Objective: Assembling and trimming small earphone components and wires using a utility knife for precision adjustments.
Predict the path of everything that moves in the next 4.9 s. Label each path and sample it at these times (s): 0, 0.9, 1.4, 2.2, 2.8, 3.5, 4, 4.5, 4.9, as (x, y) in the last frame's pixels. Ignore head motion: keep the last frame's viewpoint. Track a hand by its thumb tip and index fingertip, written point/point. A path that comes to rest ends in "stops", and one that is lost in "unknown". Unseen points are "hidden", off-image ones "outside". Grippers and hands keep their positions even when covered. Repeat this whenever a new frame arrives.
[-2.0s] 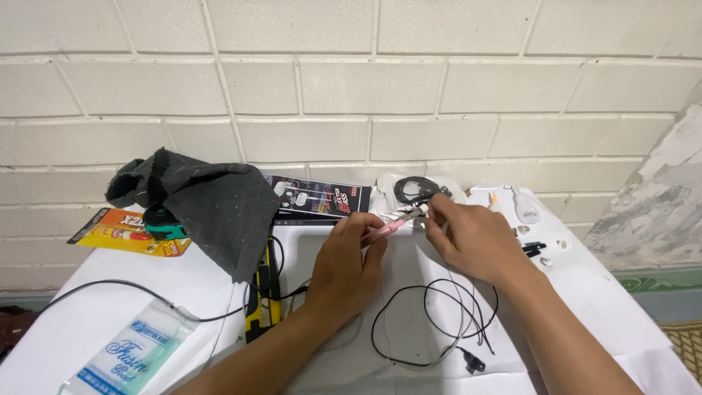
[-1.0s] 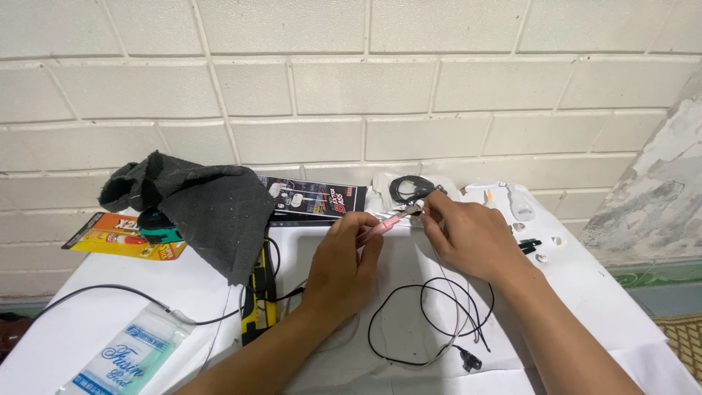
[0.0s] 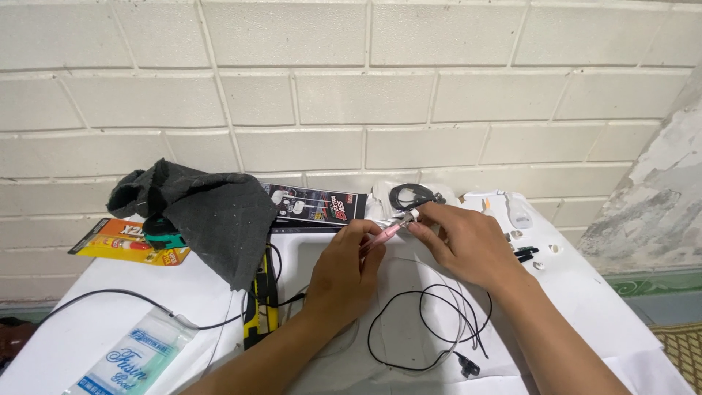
white earbud with thin wire: (414, 214) (423, 222) (424, 225) (425, 226) (424, 230) (430, 245) (425, 234) (420, 227) (419, 227)
left hand: (378, 247)/(380, 239) (382, 246)/(382, 231) (380, 241)/(384, 231) (381, 240)/(385, 233) (379, 249)/(382, 232) (386, 243)/(391, 239) (385, 244)/(391, 235) (393, 241)/(388, 241) (383, 240)/(387, 237)
right hand: (414, 225)/(429, 233) (415, 229)/(406, 215) (417, 233)/(411, 216) (419, 234)/(409, 217) (420, 240)/(414, 227) (423, 257)/(423, 247) (419, 248)/(419, 232) (421, 238)/(419, 219) (420, 238)/(418, 216)

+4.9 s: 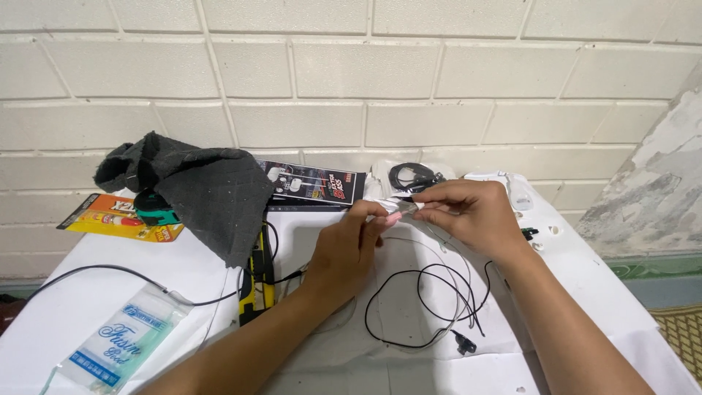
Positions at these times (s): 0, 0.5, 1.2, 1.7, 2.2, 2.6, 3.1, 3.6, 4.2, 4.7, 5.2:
white earbud with thin wire: (419, 205) (419, 205) (417, 204) (410, 206) (405, 206) (414, 210) (419, 214) (418, 212) (416, 212) (413, 221) (411, 222)
left hand: (382, 218)/(386, 214) (389, 221)/(389, 223) (390, 224)/(388, 218) (386, 224)/(381, 210) (388, 231)/(382, 213) (382, 215)/(379, 221) (384, 212)/(385, 217) (388, 218)/(386, 215) (388, 224)/(384, 215) (391, 232)/(388, 221) (390, 231)/(389, 221)
right hand: (420, 217)/(418, 194) (419, 216)/(418, 196) (420, 214)/(411, 196) (415, 212)/(407, 201) (415, 216)/(407, 204) (414, 219)/(410, 198) (416, 226)/(418, 207) (417, 220)/(417, 203) (416, 226)/(414, 204) (411, 224)/(409, 212) (412, 219)/(409, 215)

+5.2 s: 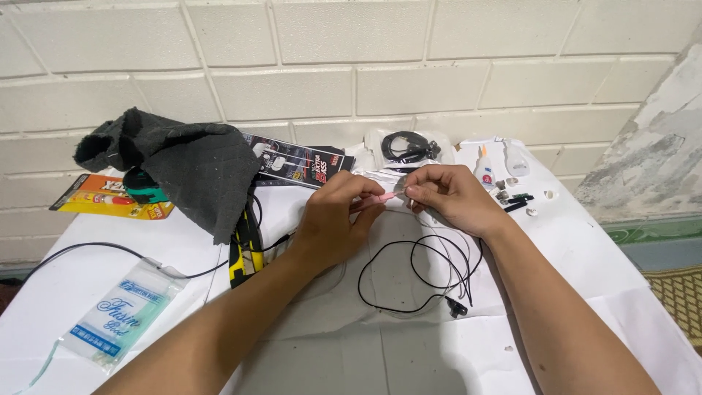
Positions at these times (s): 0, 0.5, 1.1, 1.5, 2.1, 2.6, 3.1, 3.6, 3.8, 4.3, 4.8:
pink craft knife: (376, 200) (378, 200) (381, 201) (384, 202) (389, 202) (397, 189) (395, 188) (395, 188) hidden hidden hidden
left hand: (381, 203)/(380, 194) (380, 205)/(380, 195) (380, 208)/(386, 194) (378, 208)/(398, 190) (377, 212)/(400, 197) stops

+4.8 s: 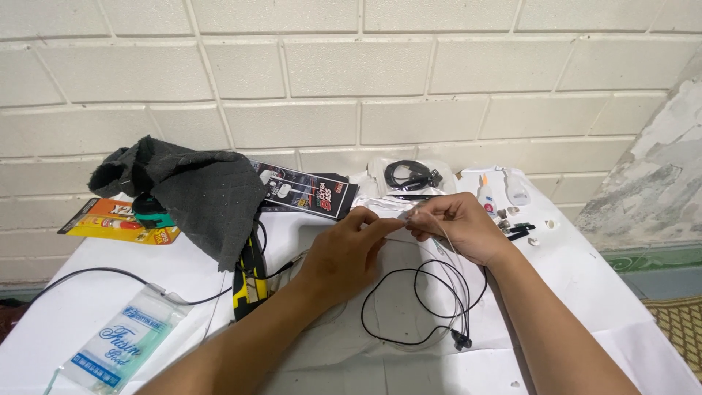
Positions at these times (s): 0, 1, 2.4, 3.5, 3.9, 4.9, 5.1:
right hand: (409, 219)/(405, 217) (413, 228)/(407, 212) (414, 221)/(410, 203) (410, 231)/(409, 207) (409, 232)/(407, 207) (409, 235)/(402, 214) (408, 236)/(402, 214)

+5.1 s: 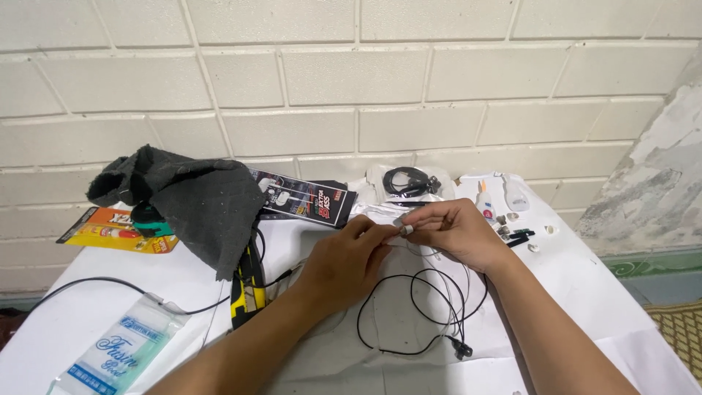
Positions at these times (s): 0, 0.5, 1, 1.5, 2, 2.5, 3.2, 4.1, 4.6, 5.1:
white earbud with thin wire: (407, 229) (407, 224) (407, 227) (407, 227) (406, 230) (407, 229) (408, 228) (393, 229) stops
left hand: (384, 246)/(396, 231) (382, 243)/(397, 228) (384, 245)/(399, 232) (383, 245)/(397, 233) (374, 250)/(399, 236) (382, 244)/(396, 229) (381, 241)/(394, 231) (385, 234)/(382, 231) (390, 239)/(387, 235) (383, 235)/(379, 234)
right hand: (408, 243)/(401, 221) (409, 236)/(401, 217) (409, 237)/(401, 220) (409, 238)/(400, 219) (403, 244)/(395, 229) (410, 243)/(398, 220) (406, 240)/(398, 222) (401, 234)/(398, 212) (400, 227)/(401, 232) (398, 240)/(393, 222)

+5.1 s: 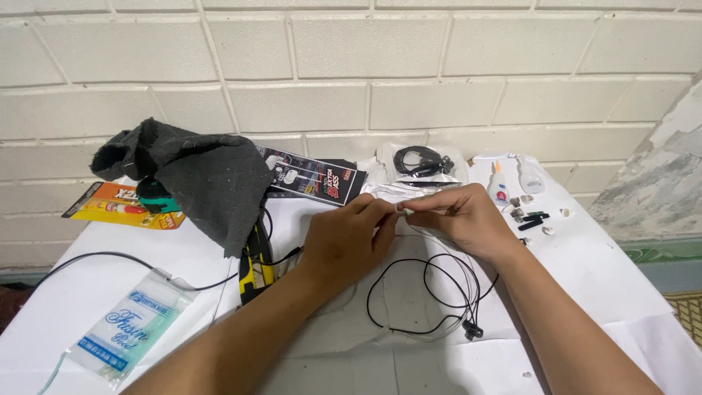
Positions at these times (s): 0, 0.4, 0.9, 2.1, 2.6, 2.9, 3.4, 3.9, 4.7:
pink craft knife: hidden hidden hidden (356, 187) (364, 162) hidden hidden hidden (336, 268)
white earbud with thin wire: (404, 210) (406, 210) (404, 212) (423, 193) (425, 188) (413, 198) (412, 196) (407, 194) (486, 154)
left hand: (395, 215)/(391, 213) (399, 219)/(397, 215) (394, 213)/(394, 212) (370, 190)/(377, 182) (381, 153)/(387, 151) (390, 185)/(397, 191) (392, 192)/(391, 200) (390, 203)/(393, 207) (399, 251)/(401, 253)
right hand: (410, 219)/(405, 201) (411, 213)/(404, 207) (408, 218)/(401, 200) (424, 198)/(420, 185) (428, 201)/(424, 179) (417, 210)/(415, 190) (413, 208)/(413, 191) (415, 198)/(411, 187) (486, 157)/(492, 147)

